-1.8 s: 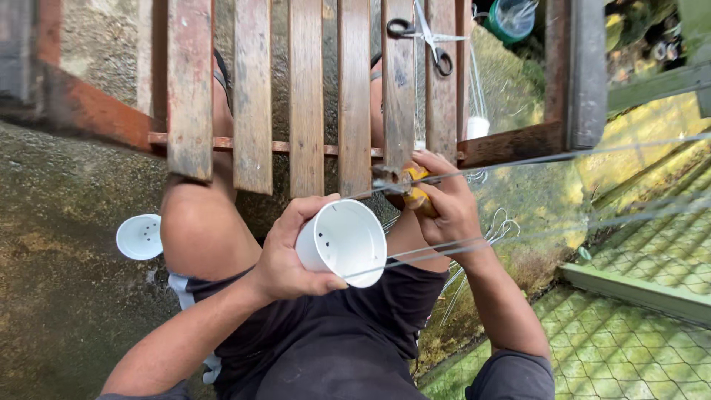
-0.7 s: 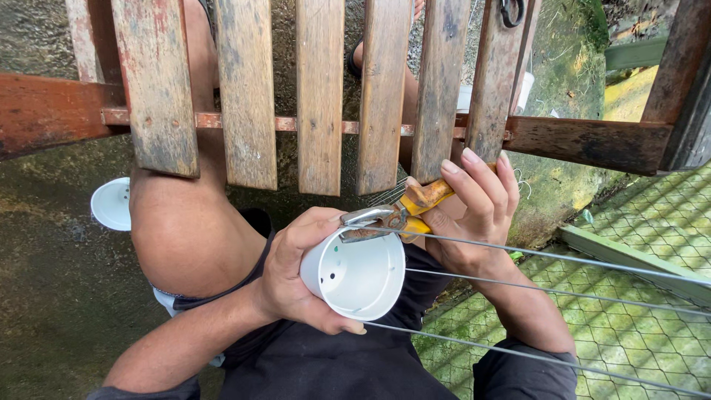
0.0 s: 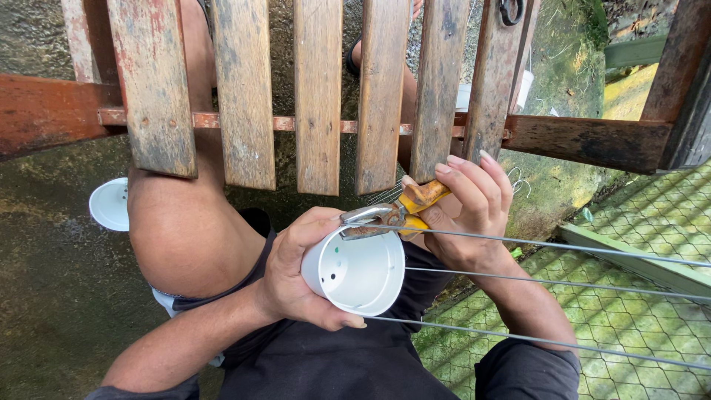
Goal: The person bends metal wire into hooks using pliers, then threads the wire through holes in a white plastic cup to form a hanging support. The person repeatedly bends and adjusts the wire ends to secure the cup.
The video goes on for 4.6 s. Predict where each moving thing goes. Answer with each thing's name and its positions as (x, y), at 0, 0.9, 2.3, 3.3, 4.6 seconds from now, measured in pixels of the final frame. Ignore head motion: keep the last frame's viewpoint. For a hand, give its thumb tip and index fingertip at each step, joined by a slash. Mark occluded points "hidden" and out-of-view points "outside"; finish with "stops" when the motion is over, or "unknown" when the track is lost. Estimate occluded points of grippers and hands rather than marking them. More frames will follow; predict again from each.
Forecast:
white plastic cup: (354, 270) (357, 277) (359, 275) (358, 277) (358, 290)
yellow-handled pliers: (400, 212) (404, 219) (403, 221) (401, 221) (406, 234)
metal wire hanger: (533, 282) (536, 291) (533, 288) (534, 290) (532, 322)
left hand: (354, 329)/(335, 226) (362, 336)/(343, 235) (362, 333)/(340, 229) (367, 333)/(341, 234) (363, 353)/(343, 250)
right hand: (400, 212)/(406, 187) (408, 205)/(406, 190) (416, 214)/(412, 199) (409, 215)/(411, 196) (414, 221)/(427, 210)

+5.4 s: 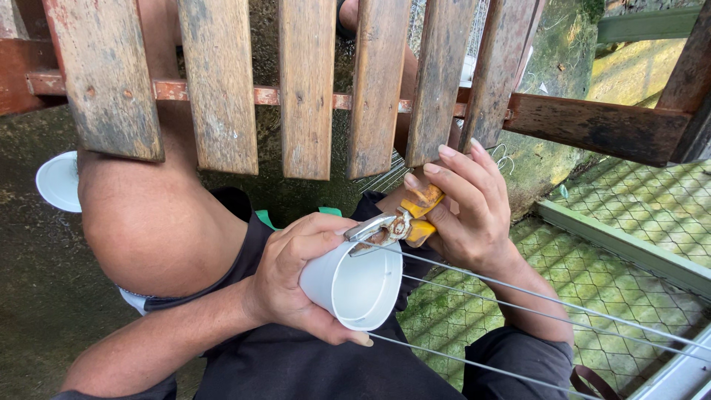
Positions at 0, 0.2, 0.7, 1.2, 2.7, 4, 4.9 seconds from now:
right hand: (409, 201)/(408, 182) (413, 198)/(417, 183) (414, 191)/(410, 179) (414, 205)/(419, 182) (428, 199)/(421, 180) (420, 199)/(417, 181) (423, 213)/(416, 190)

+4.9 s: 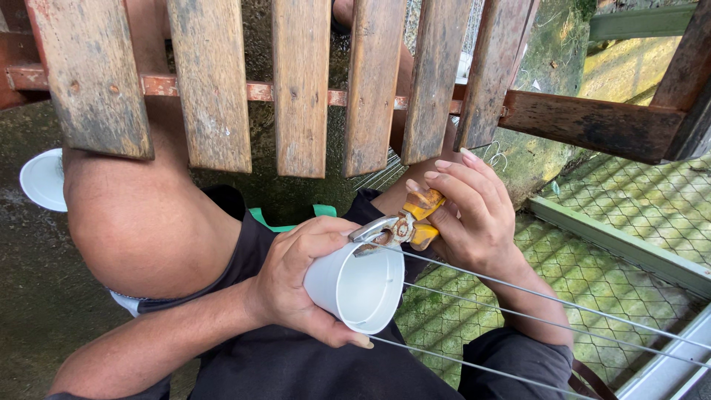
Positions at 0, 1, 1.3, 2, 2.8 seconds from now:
right hand: (418, 210)/(412, 187) (413, 193)/(417, 188) (409, 198)/(416, 186) (418, 203)/(418, 192) (410, 199)/(418, 187)

